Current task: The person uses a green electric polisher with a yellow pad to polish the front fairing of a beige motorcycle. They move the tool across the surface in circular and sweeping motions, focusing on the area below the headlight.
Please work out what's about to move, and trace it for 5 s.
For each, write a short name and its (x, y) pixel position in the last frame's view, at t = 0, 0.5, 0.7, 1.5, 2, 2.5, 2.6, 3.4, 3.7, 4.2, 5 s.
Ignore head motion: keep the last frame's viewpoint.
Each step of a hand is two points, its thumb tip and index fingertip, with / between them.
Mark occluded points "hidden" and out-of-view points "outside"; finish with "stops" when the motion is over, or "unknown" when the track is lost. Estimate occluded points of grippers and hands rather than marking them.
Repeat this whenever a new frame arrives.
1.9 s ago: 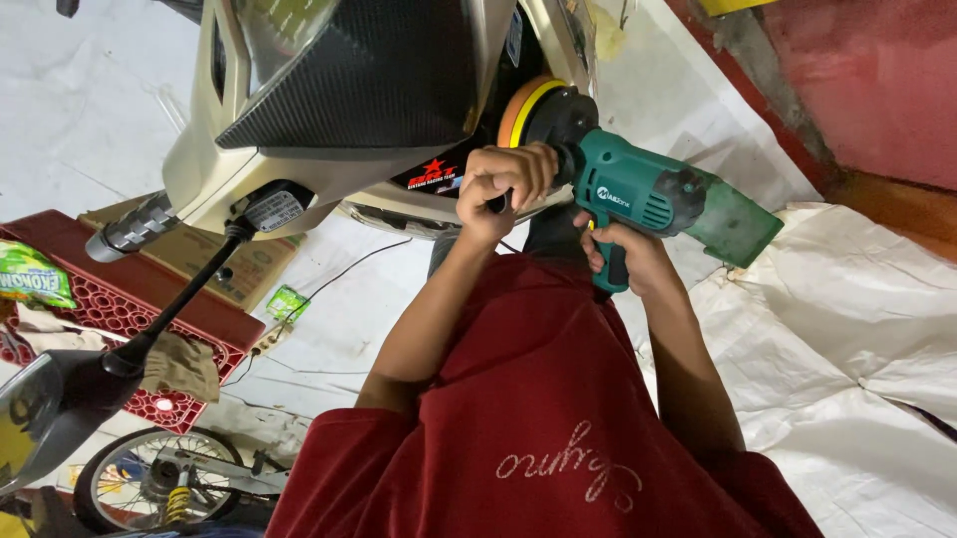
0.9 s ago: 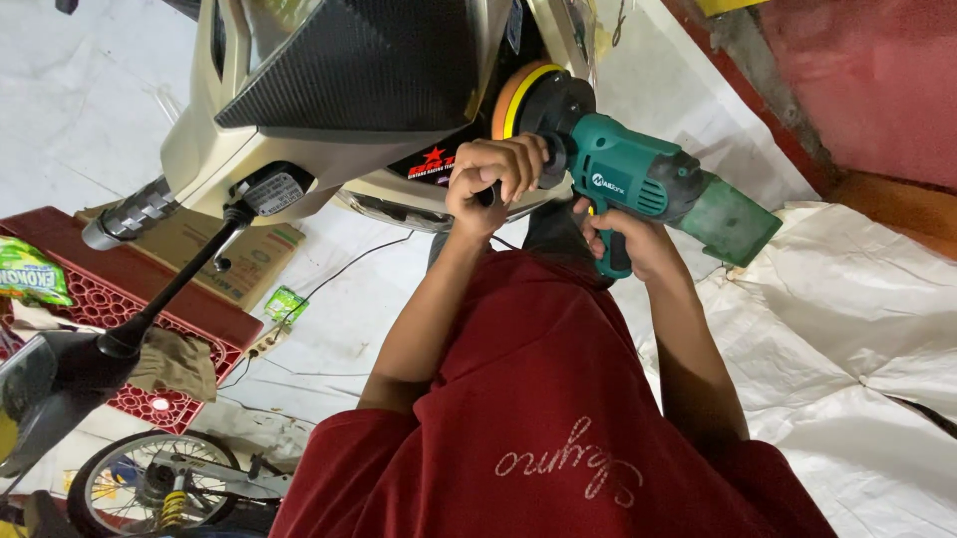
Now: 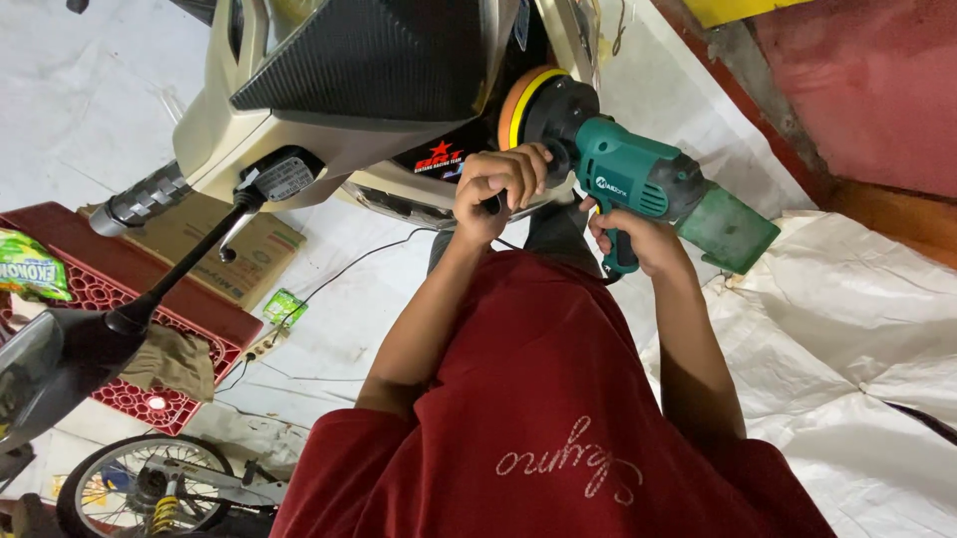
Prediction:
green electric polisher with yellow pad: (601, 155) (599, 162) (598, 166) (598, 173) (601, 174) (594, 173) (593, 173) (598, 156) (595, 151) (578, 174) (573, 178)
left hand: (498, 187)/(510, 205) (497, 196)/(509, 216) (496, 200)/(507, 222) (506, 208)/(511, 232) (513, 231)/(515, 245) (524, 236)/(505, 245) (522, 237)/(508, 246) (514, 221)/(510, 233) (540, 211)/(506, 216) (532, 240)/(514, 204) (520, 232)/(519, 199)
right hand: (599, 217)/(586, 209) (596, 224)/(587, 215) (596, 227)/(586, 217) (593, 231)/(585, 219) (606, 234)/(593, 216) (603, 232)/(602, 218) (602, 233)/(602, 220) (605, 220)/(595, 205) (606, 219)/(599, 203) (591, 235)/(602, 205) (582, 239)/(592, 215)

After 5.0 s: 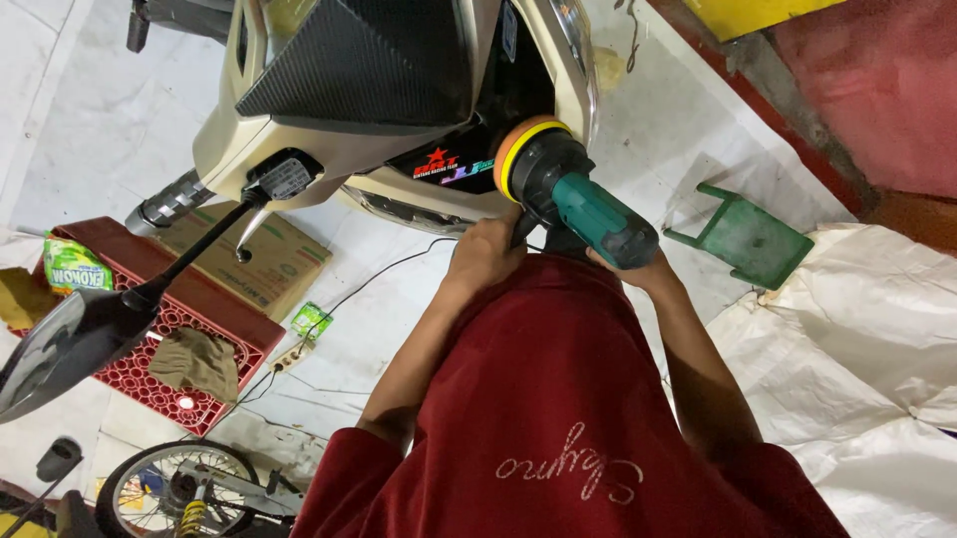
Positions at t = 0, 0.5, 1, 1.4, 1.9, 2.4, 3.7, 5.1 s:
green electric polisher with yellow pad: (576, 194) (581, 193) (599, 174) (602, 149) (597, 120) (579, 102) (559, 97) (572, 158)
left hand: (521, 245)/(521, 214) (532, 242)/(530, 213) (555, 228)/(549, 201) (566, 210)/(559, 174) (565, 187)/(549, 162) (550, 172)/(530, 146) (534, 170)/(518, 153) (553, 223)/(540, 186)
right hand: (587, 254)/(598, 231) (594, 252)/(604, 245) (614, 234)/(616, 193) (624, 213)/(629, 194) (625, 188)/(628, 157) (612, 169)/(613, 151) (599, 162)/(608, 157) (601, 218)/(601, 191)

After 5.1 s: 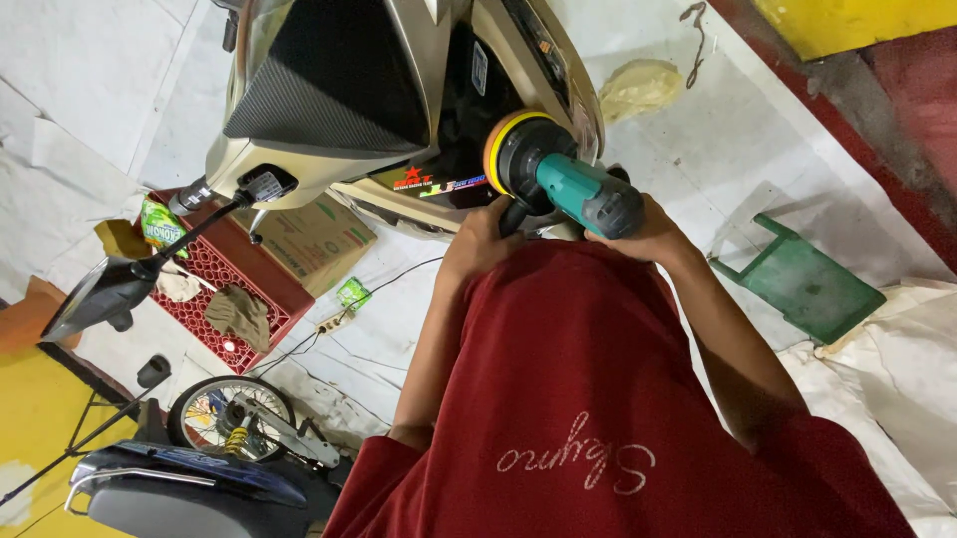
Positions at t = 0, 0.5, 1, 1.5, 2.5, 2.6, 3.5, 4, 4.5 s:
green electric polisher with yellow pad: (559, 175) (566, 186) (564, 196) (562, 206) (566, 206) (566, 205) (566, 205) (561, 198) (555, 197)
left hand: (522, 238)/(517, 201) (533, 246)/(526, 213) (534, 250)/(528, 228) (532, 260)/(530, 236) (547, 257)/(543, 237) (547, 257)/(546, 236) (551, 256)/(549, 241) (547, 248)/(542, 231) (541, 248)/(538, 232)
right hand: (588, 236)/(596, 209) (594, 249)/(605, 225) (596, 254)/(604, 231) (600, 258)/(602, 240) (607, 249)/(593, 209) (608, 244)/(593, 203) (609, 234)/(597, 208) stops

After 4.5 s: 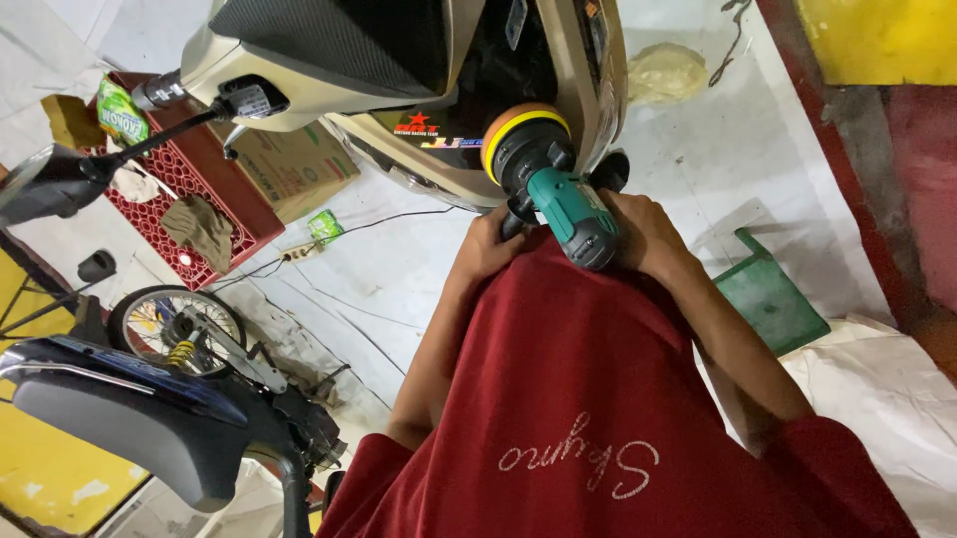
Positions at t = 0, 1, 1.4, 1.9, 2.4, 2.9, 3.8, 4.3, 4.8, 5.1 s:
green electric polisher with yellow pad: (549, 185) (522, 160) (513, 158) (511, 171) (513, 169) (512, 167) (510, 165) (508, 165) stops
left hand: (524, 234)/(524, 217) (495, 219)/(496, 206) (482, 218)/(483, 205) (485, 222)/(484, 203) (493, 210)/(487, 206) (490, 212)/(486, 205) stops
right hand: (589, 232)/(589, 206) (552, 221)/(559, 188) (544, 218)/(550, 188) (541, 231)/(537, 187) (549, 235)/(551, 200) (546, 222)/(558, 199) (541, 227)/(547, 192) (537, 223)/(543, 191) (529, 225)/(542, 196) (528, 226)/(541, 199)

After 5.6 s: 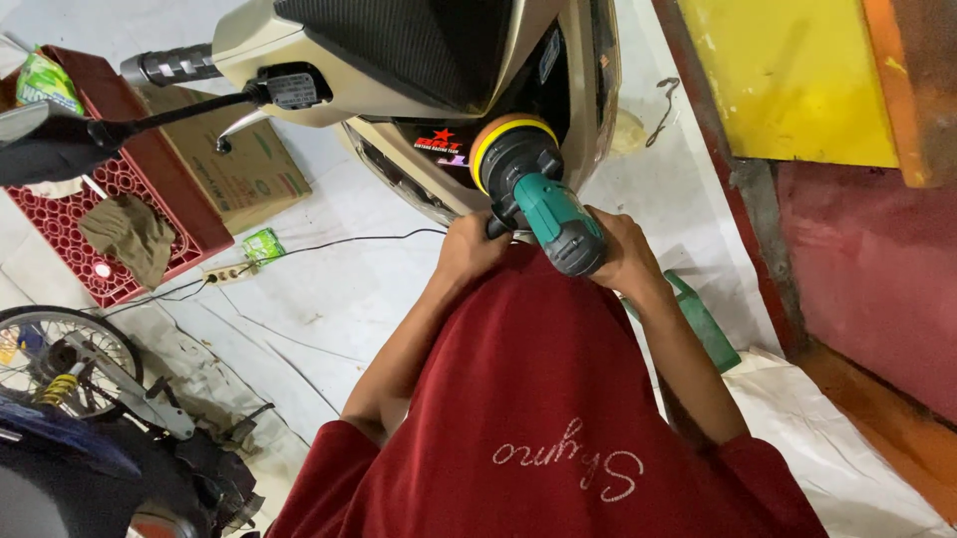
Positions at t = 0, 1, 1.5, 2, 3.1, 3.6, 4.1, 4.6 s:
green electric polisher with yellow pad: (534, 193) (539, 187) (537, 187) (540, 188) (555, 179) (557, 169) stops
left hand: (507, 231)/(500, 228) (510, 230)/(503, 218) (506, 228)/(500, 223) (507, 230)/(498, 226) (517, 220)/(511, 208) (521, 212)/(515, 200) stops
right hand: (563, 250)/(570, 224) (566, 245)/(572, 224) (567, 243)/(569, 217) (571, 245)/(579, 229) (578, 236)/(588, 230) (584, 228)/(593, 221) stops

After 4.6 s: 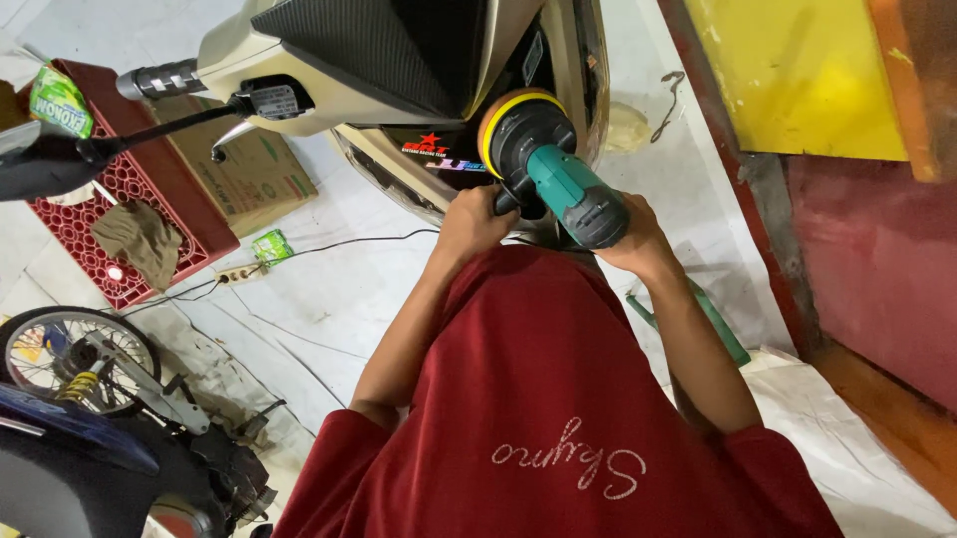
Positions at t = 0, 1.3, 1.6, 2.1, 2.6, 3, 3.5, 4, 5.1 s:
green electric polisher with yellow pad: (549, 166) (548, 167) (547, 169) (548, 177) (543, 183) (543, 188) (543, 189) (541, 192) (535, 196)
left hand: (516, 212)/(508, 201) (511, 213)/(507, 203) (509, 214)/(504, 206) (508, 220)/(501, 210) (503, 222)/(495, 215) (502, 225)/(494, 216) (502, 226)/(497, 211) (499, 226)/(493, 218) (494, 231)/(494, 215)
right hand: (582, 225)/(590, 217) (578, 228)/(588, 218) (576, 234)/(586, 221) (569, 237)/(579, 229) (562, 247)/(573, 231) (550, 250)/(566, 237) (555, 247)/(566, 240) (554, 255)/(565, 242) (546, 260)/(559, 235)

